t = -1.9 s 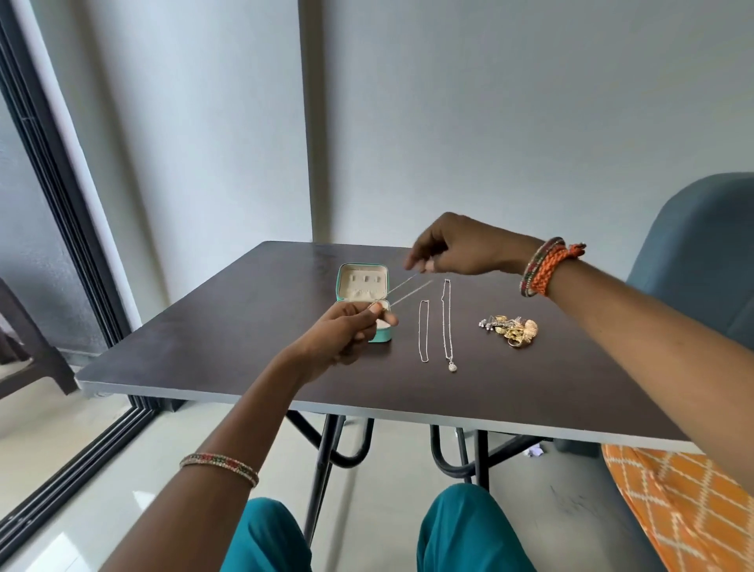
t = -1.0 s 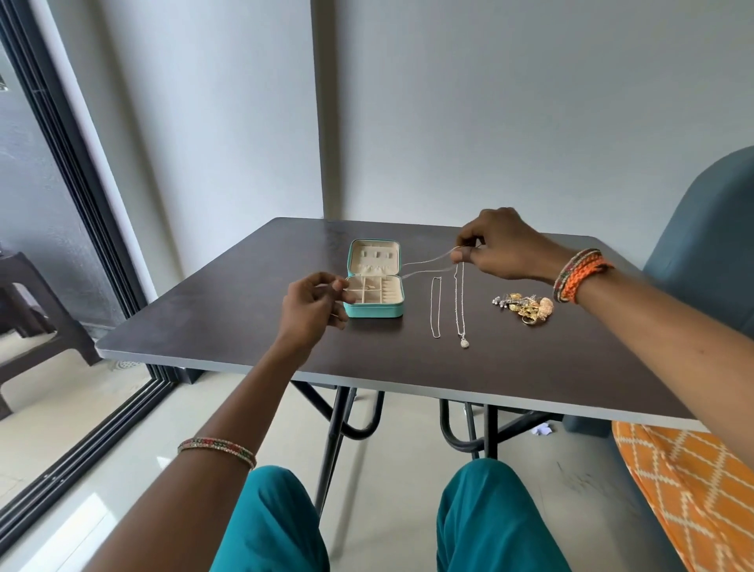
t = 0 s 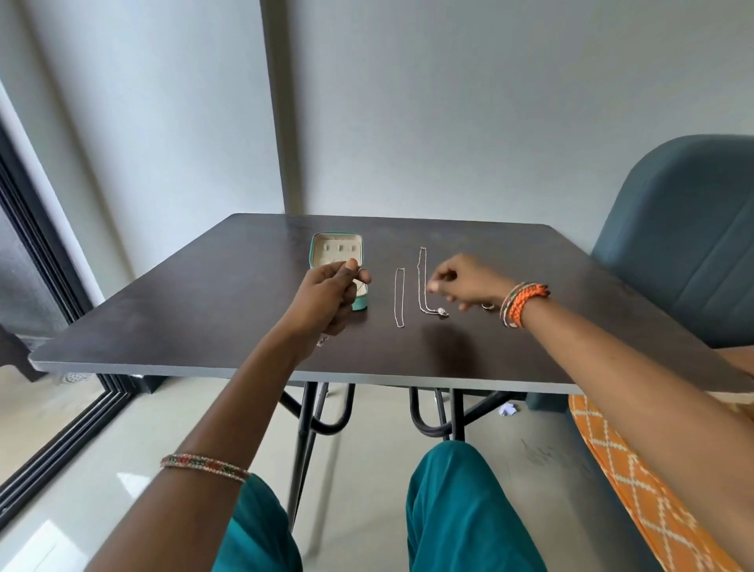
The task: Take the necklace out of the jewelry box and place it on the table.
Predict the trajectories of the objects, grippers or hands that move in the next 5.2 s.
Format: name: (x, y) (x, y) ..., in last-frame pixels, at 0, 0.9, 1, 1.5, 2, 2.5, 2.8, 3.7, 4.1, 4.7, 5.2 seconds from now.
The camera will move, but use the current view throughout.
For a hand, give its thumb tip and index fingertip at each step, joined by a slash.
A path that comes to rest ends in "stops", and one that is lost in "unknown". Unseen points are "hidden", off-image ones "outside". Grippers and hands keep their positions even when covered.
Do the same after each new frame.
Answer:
silver necklace with heart pendant: (322, 340) (343, 336) (343, 337) (342, 336) (343, 336) (342, 335) (342, 335) (363, 306) (362, 316) (378, 287) (376, 288)
left hand: (352, 258)/(367, 280) (334, 293)/(349, 312) (334, 293)/(349, 312) (335, 293)/(351, 312) (334, 293)/(348, 313) (334, 294)/(348, 313) (334, 294)/(349, 314) (363, 296)/(374, 307) (323, 322)/(328, 330) (325, 323)/(333, 330) (321, 323)/(324, 308)
right hand: (431, 284)/(432, 293) (440, 315)/(442, 313) (445, 318)/(444, 317) (440, 324)/(440, 327) (433, 327)/(439, 331) (441, 327)/(429, 328) (458, 326)/(431, 324) (377, 311)/(363, 327) (409, 299)/(407, 306) (426, 238)/(432, 254) (423, 251)/(423, 257)

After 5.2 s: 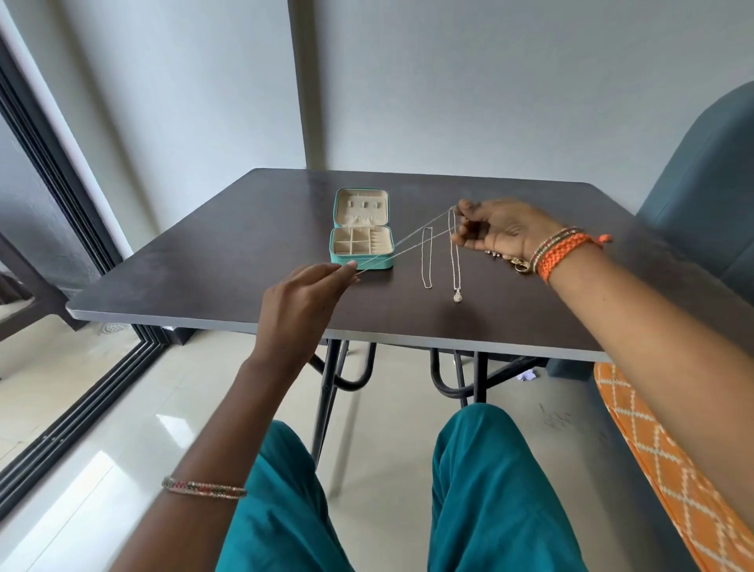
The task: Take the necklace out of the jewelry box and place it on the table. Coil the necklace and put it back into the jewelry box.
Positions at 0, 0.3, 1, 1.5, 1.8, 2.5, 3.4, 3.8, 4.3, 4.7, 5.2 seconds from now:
silver necklace with heart pendant: (406, 245) (420, 234) (405, 246) (404, 255) stops
plain silver chain: (426, 257) (426, 257) (426, 257) (426, 257) (426, 257) (426, 257) (426, 257) (429, 255) (432, 237) (439, 220) (434, 176)
teal jewelry box: (360, 230) (360, 230) (360, 230) (360, 230) (363, 227) (332, 225) stops
left hand: (349, 280)/(351, 265) (386, 277)/(393, 262) (405, 278)/(397, 285) (407, 266)/(398, 283) (338, 216)/(341, 211) (305, 227)/(308, 206) (412, 202)/(424, 205) (410, 208)/(423, 211) (422, 196)/(429, 207) (425, 175)/(439, 196) (392, 158)/(403, 156)
right hand: (456, 208)/(456, 214) (434, 190)/(444, 199) (399, 213)/(411, 219) (400, 197)/(404, 207) (380, 232)/(387, 238) (414, 204)/(406, 206) (432, 223)/(430, 230) (430, 224)/(436, 228) (440, 204)/(438, 204) (445, 179)/(444, 184) (445, 187)/(444, 189)

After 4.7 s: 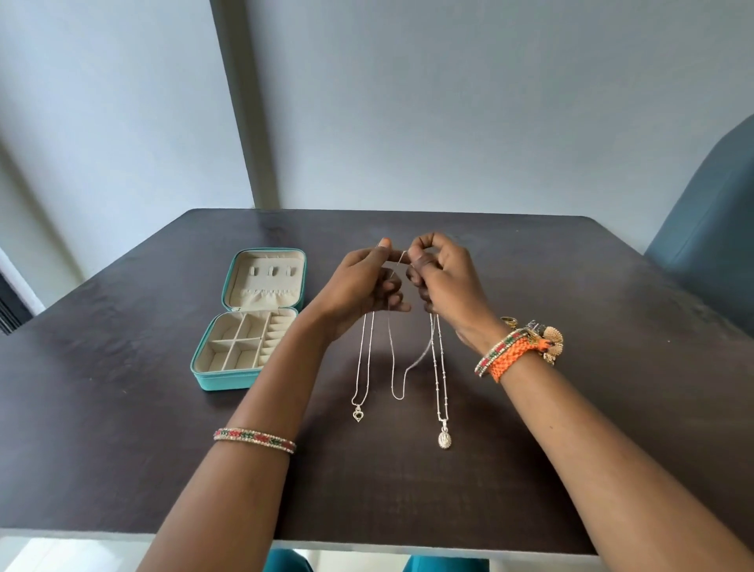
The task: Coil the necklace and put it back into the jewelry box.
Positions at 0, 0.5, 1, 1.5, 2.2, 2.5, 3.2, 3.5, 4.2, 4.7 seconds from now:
plain silver chain: (406, 342) (393, 272) (414, 284) (415, 301) (380, 234) (388, 259) (414, 275) (414, 274) (418, 266) (392, 248)
left hand: (389, 239)/(410, 268) (340, 217)/(354, 217) (397, 231)/(416, 260) (409, 251)/(415, 269) (342, 204)/(389, 215) (364, 205)/(396, 223) (404, 238)/(427, 274) (396, 221)/(435, 271) (404, 254)/(404, 264) (372, 247)/(374, 272)
right hand: (418, 243)/(416, 252) (418, 254)/(416, 260) (417, 267)/(406, 241) (412, 265)/(405, 261) (400, 265)/(414, 277) (392, 295)/(385, 297) (425, 259)/(419, 253) (432, 276)/(412, 256) (418, 257)/(419, 259) (409, 236)/(408, 244)

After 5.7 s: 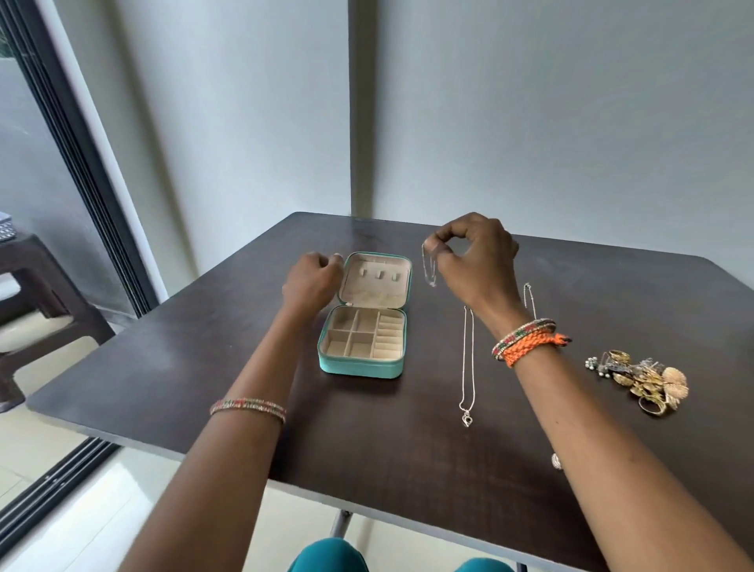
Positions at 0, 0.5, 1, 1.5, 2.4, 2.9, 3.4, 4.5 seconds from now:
plain silver chain: (429, 267) (368, 283) (352, 274) (349, 270) (359, 267) (359, 273) (357, 276) (367, 287)
left hand: (338, 253)/(337, 281) (346, 251)/(350, 262) (333, 241)/(351, 253) (336, 240)/(353, 250) (340, 238)/(358, 240) (339, 238)/(358, 245) (357, 265)/(358, 255) (357, 301)/(359, 251)
right hand: (428, 238)/(429, 245) (370, 255)/(371, 258) (353, 247)/(354, 246) (354, 246)/(364, 238) (356, 248)/(381, 251) (361, 261)/(376, 241) (361, 261)/(382, 234) (383, 263)/(397, 243)

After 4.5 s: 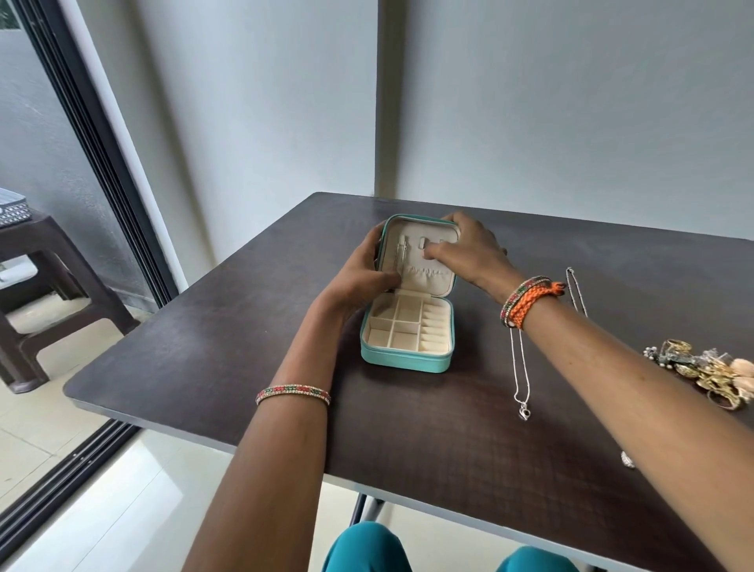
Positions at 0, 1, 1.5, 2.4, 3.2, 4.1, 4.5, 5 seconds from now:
silver necklace with heart pendant: (518, 360) (524, 352) (535, 352) (557, 331) (564, 251) (593, 275) (584, 271) (598, 270)
teal jewelry box: (412, 295) (436, 295) stops
left hand: (396, 285)/(396, 233) (506, 256)/(532, 237) (525, 269)/(534, 278) (538, 262)/(552, 275) (520, 223)/(537, 211) (558, 257)/(588, 268) (540, 263)/(548, 264) (560, 262)/(582, 276)
right hand: (424, 245)/(437, 224) (524, 288)/(517, 298) (550, 263)/(547, 268) (570, 252)/(564, 253) (557, 273)/(536, 257) (567, 268)/(550, 250) (548, 265)/(548, 273) (578, 257)/(580, 249)

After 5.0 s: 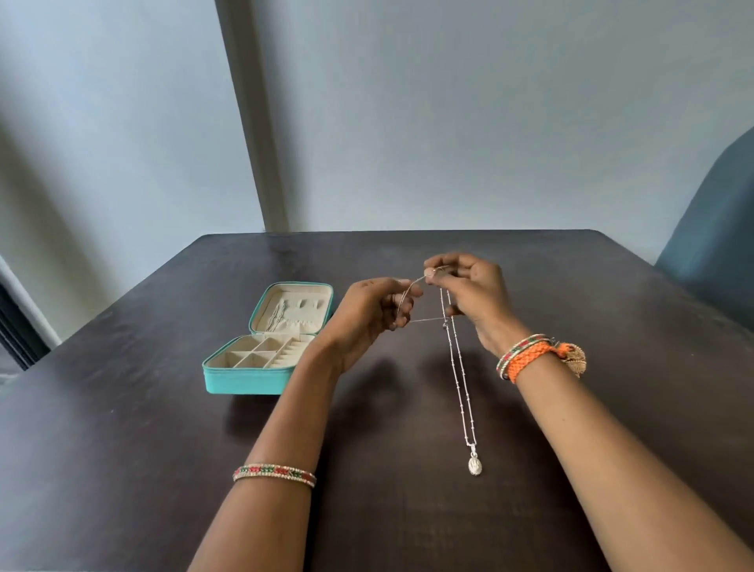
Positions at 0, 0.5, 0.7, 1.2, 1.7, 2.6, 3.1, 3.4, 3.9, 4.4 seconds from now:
silver necklace with heart pendant: (416, 292) (376, 273) (374, 273) (366, 272) (404, 293) (427, 302) (414, 289) (415, 297) (402, 288) (411, 290)
left hand: (405, 283)/(426, 294) (329, 248)/(377, 239) (352, 250)/(379, 249) (338, 251)/(367, 250) (395, 271)/(410, 282) (399, 250)/(452, 298) (389, 246)/(427, 262) (405, 263)/(432, 281) (397, 276)/(410, 287) (401, 244)/(426, 268)
right hand: (428, 275)/(426, 267) (415, 287)/(413, 282) (391, 300)/(395, 305) (397, 303)/(397, 296) (416, 281)/(405, 264) (451, 268)/(443, 255) (412, 265)/(414, 277) (417, 266)/(415, 278) (409, 269)/(402, 283) (411, 270)/(413, 279)

